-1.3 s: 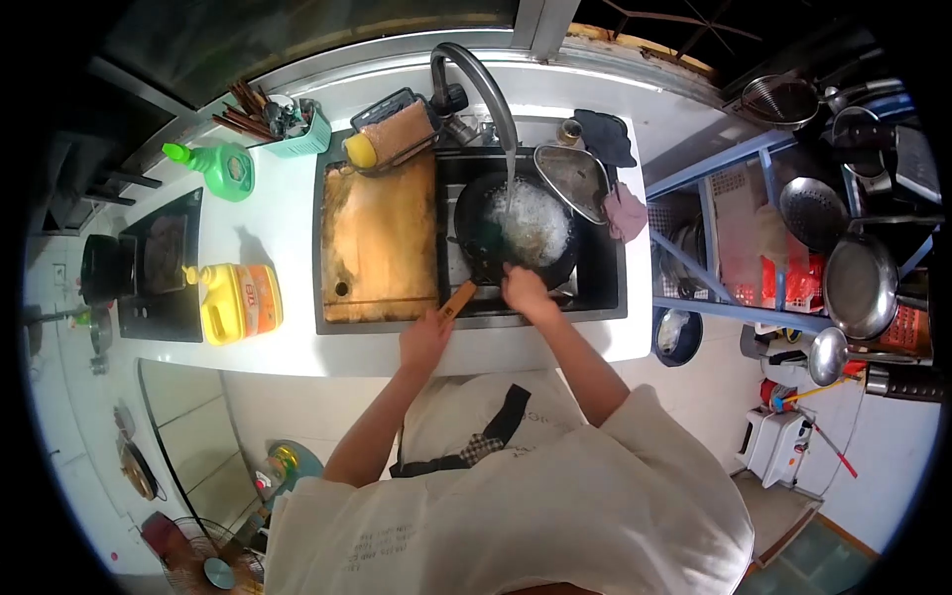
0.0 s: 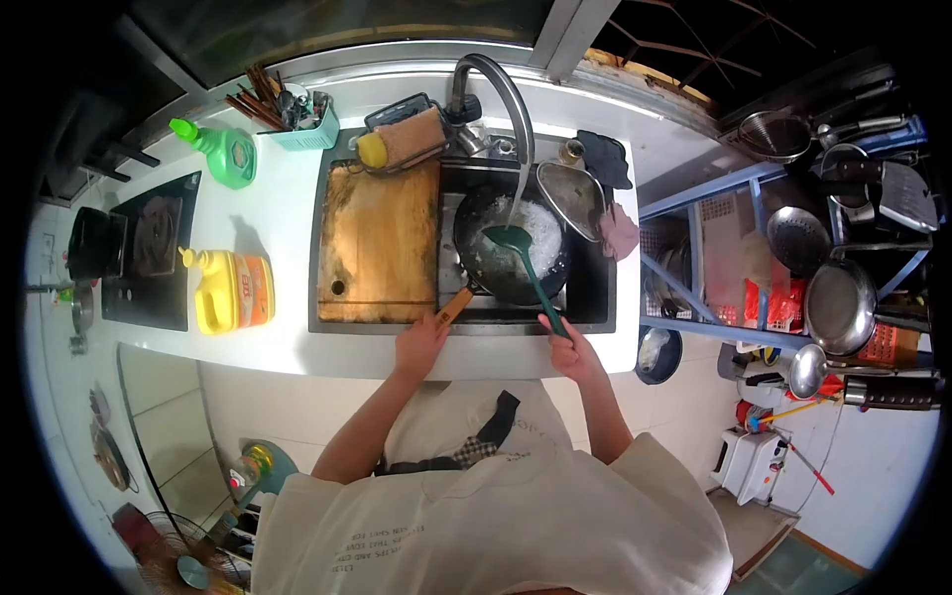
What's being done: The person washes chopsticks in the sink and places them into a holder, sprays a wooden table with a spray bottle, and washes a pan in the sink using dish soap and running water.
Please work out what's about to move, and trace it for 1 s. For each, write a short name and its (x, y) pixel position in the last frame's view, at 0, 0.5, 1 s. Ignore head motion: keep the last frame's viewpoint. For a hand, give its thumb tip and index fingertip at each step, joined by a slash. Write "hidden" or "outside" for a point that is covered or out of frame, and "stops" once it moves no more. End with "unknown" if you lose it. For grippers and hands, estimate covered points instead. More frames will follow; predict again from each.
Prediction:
dark green spatula: (531, 272) (477, 300) (344, 273)
left hand: (446, 330)/(429, 321) (500, 319)/(501, 328) (349, 314)/(351, 303)
right hand: (564, 320)/(541, 319) (505, 370)/(510, 339) (410, 212)/(403, 204)

